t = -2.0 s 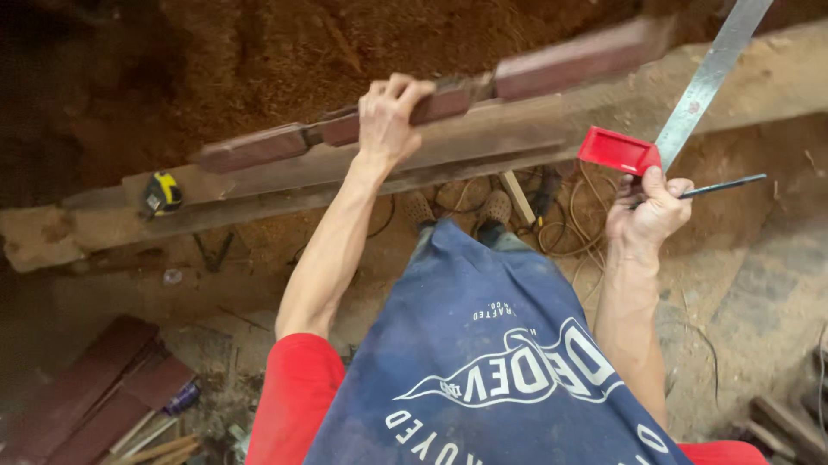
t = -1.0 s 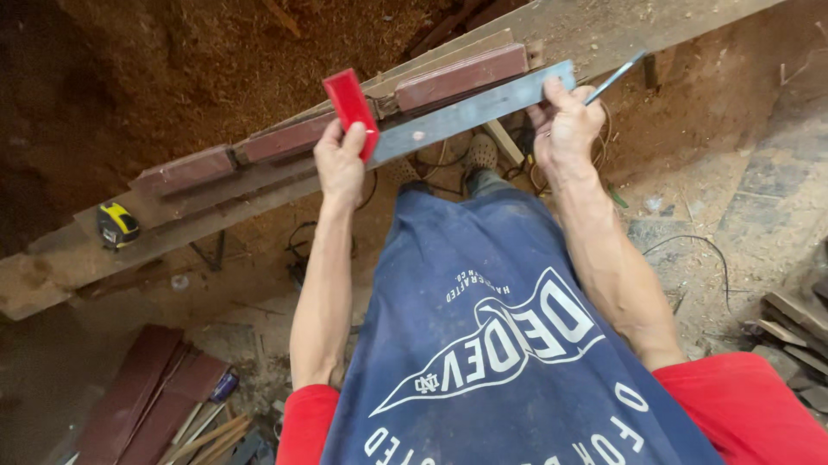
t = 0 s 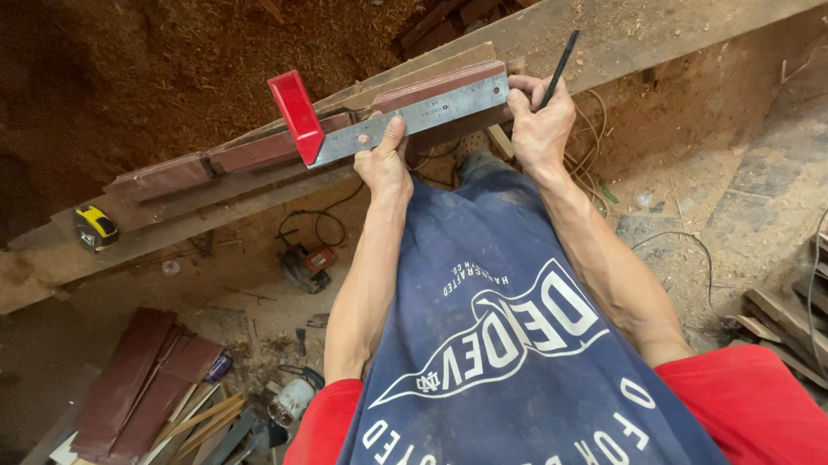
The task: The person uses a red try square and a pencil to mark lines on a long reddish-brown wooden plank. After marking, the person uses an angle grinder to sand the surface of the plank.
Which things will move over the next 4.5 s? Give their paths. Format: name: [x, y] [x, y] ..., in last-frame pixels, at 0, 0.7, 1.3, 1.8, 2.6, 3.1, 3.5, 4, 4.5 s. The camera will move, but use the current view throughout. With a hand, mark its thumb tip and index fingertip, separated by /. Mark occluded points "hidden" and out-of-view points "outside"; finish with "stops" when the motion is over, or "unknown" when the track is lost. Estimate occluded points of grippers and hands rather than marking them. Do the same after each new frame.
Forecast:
try square with red handle and steel blade: [378, 130] [381, 129] [376, 127] [376, 126] [448, 91] [476, 59] [472, 43] [468, 50] [467, 50]
dark pencil: [559, 70] [564, 54] [550, 53] [550, 48] [570, 84] [530, 95] [524, 74] [524, 84] [522, 81]
left hand: [398, 121]/[381, 113] [403, 120]/[385, 112] [407, 115]/[388, 110] [406, 115]/[393, 114] [424, 77]/[424, 68] [471, 70]/[471, 15] [445, 132]/[470, 87] [444, 136]/[464, 91] [442, 135]/[462, 92]
right hand: [514, 92]/[522, 92] [531, 75]/[527, 81] [504, 72]/[503, 64] [505, 71]/[503, 65] [523, 123]/[536, 102] [484, 128]/[510, 137] [469, 103]/[493, 118] stops

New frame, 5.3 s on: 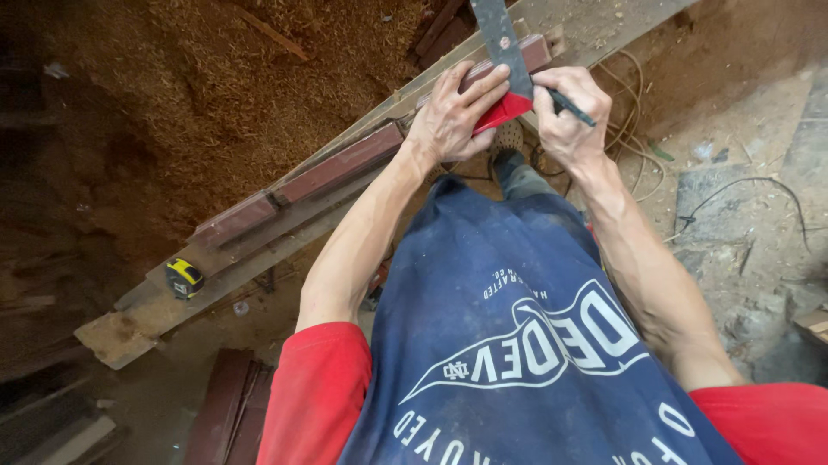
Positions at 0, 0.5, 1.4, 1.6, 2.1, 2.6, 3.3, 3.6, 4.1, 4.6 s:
try square with red handle and steel blade: [503, 41] [503, 47] [498, 36] [530, 2] [623, 1] [566, 31] [595, 42] [585, 88] [488, 112] [440, 125]
dark pencil: [567, 105] [579, 99] [570, 88] [616, 48] [681, 78] [625, 92] [609, 100] [620, 90] [635, 73] [618, 51]
long reddish-brown notched wooden plank: [375, 146] [375, 146] [375, 146] [375, 146] [362, 126] [364, 125] [370, 140] [363, 141] stops
left hand: [487, 129]/[504, 79] [486, 133]/[503, 85] [486, 134]/[500, 85] [495, 118]/[470, 62] [463, 106]/[446, 77] [449, 80]/[439, 63] [465, 122]/[422, 63] [502, 131]/[489, 110] [394, 126]/[395, 116] [387, 135]/[373, 133]
right hand: [542, 78]/[539, 71] [549, 82]/[547, 71] [538, 81]/[542, 94] [553, 77]/[580, 78] [604, 87]/[639, 101] [563, 107]/[593, 113] [557, 127]/[572, 103] [511, 131]/[523, 114] [586, 61]/[610, 72] [556, 61]/[586, 68]

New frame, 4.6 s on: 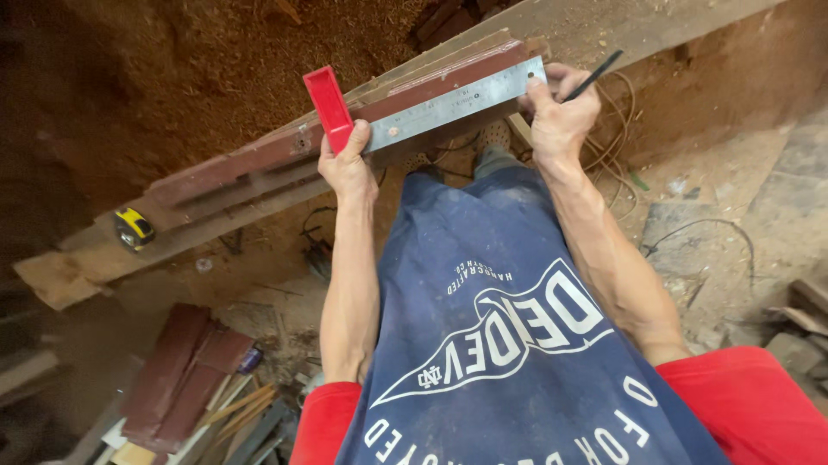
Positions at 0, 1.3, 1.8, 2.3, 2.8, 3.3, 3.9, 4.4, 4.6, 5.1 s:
try square with red handle and steel blade: [417, 120] [403, 115] [401, 116] [397, 118] [391, 118] [406, 61] [486, 19] [478, 16] stops
dark pencil: [589, 80] [608, 55] [558, 43] [561, 38] [595, 26] [571, 71] [531, 81] [526, 80] stops
left hand: [362, 121]/[349, 117] [373, 118]/[317, 116] [374, 117]/[317, 115] [375, 118]/[317, 116] [340, 116]/[307, 104] [523, 53]/[514, 44] [474, 130]/[486, 60] [452, 123]/[482, 70] stops
right hand: [533, 79]/[558, 90] [602, 38]/[581, 58] [520, 60]/[521, 48] [523, 59]/[519, 51] [547, 34]/[546, 32] [535, 113]/[553, 102] [486, 95]/[503, 115] [475, 85]/[490, 112] stops

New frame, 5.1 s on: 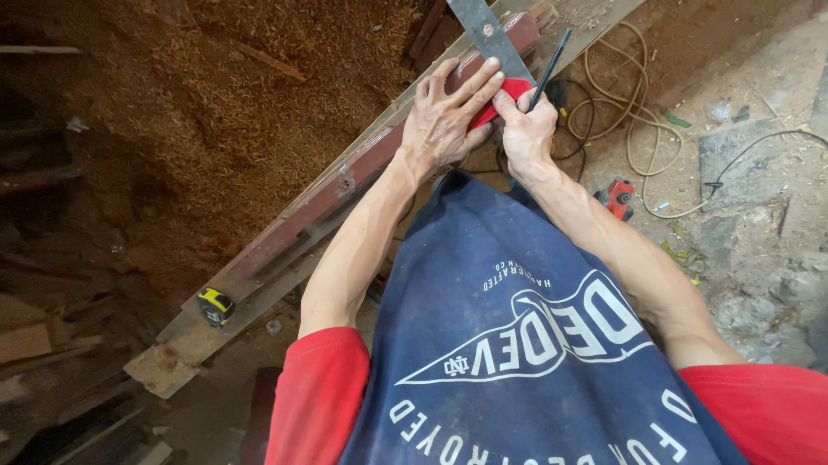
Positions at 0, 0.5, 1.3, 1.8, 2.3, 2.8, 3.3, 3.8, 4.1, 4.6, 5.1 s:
try square with red handle and steel blade: [486, 31] [487, 32] [477, 33] [482, 48] [483, 44] [482, 32] outside outside outside outside outside
dark pencil: [549, 71] [548, 70] [544, 68] [541, 82] [549, 51] [563, 71] outside outside outside outside outside
left hand: [489, 127]/[502, 75] [484, 127]/[501, 74] [475, 127]/[494, 73] [478, 134]/[495, 79] [478, 132]/[494, 77] [479, 134]/[496, 80] [512, 116]/[485, 49] [526, 123]/[522, 99] [522, 140]/[520, 122] [523, 152]/[520, 139] [557, 102]/[550, 100]
right hand: [500, 91]/[522, 106] [498, 92]/[520, 105] [528, 56]/[526, 47] [527, 61]/[525, 56] [534, 50]/[528, 40] [536, 58]/[535, 55] [598, 26]/[628, 27] outside outside [636, 103]/[638, 107] [562, 87]/[571, 85]

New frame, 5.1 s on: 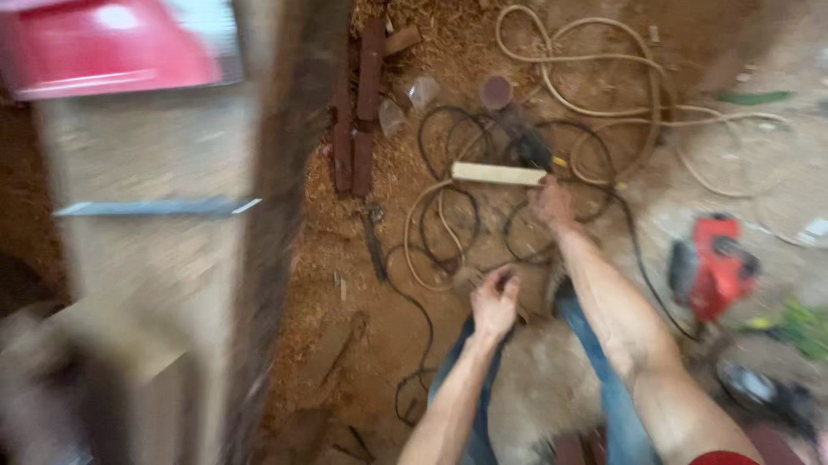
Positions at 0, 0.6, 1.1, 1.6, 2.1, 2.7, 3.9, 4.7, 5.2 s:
long reddish-brown notched wooden plank: [65, 407] [65, 407] [65, 407] [65, 407] [65, 407] [250, 399] [251, 413] stops
grey and red angle grinder: [520, 129] [511, 137] [479, 427] outside outside outside outside outside outside
left hand: [515, 276]/[508, 265] [493, 263]/[488, 257] [494, 461]/[497, 379] outside outside [269, 444]/[221, 455] [277, 431]/[230, 433] [276, 433]/[229, 437] [282, 428]/[230, 431]
right hand: [531, 193]/[542, 182] [511, 166]/[526, 170] [504, 425]/[501, 370] outside outside outside outside outside outside

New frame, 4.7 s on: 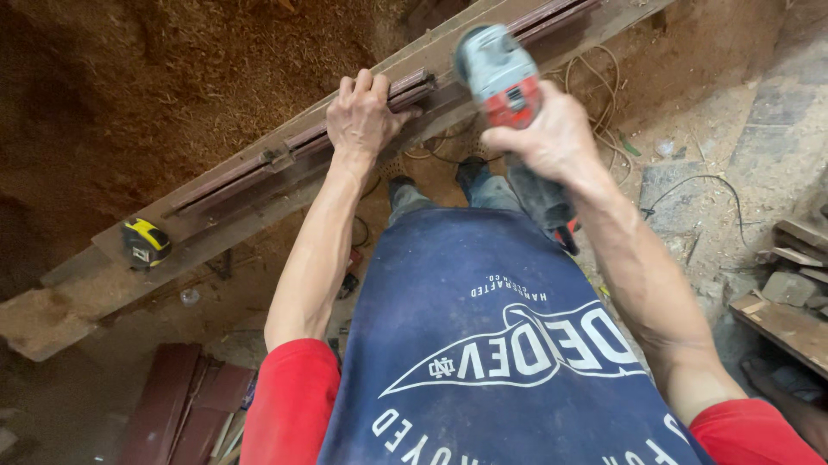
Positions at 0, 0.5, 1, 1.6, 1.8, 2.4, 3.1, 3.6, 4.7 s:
long reddish-brown notched wooden plank: [395, 94] [393, 97] [390, 100] [380, 101] [378, 100] [388, 97] [406, 72] [468, 39] [451, 48]
grey and red angle grinder: [520, 119] [560, 108] [572, 110] [518, 128] [587, 96] [557, 108] [491, 161] [383, 166] [380, 152]
left hand: [414, 117]/[382, 90] [416, 118]/[380, 89] [415, 119]/[383, 90] [419, 117]/[382, 91] [417, 116]/[385, 88] [417, 116]/[384, 86] [344, 143]/[303, 115] [315, 133]/[286, 108] [310, 137]/[278, 103]
right hand: [490, 140]/[518, 97] [530, 126]/[551, 91] [542, 125]/[566, 86] [497, 148]/[526, 100] [555, 109]/[579, 73] [526, 124]/[547, 87] [466, 182]/[485, 143] [360, 187]/[381, 140] [358, 179]/[382, 129]

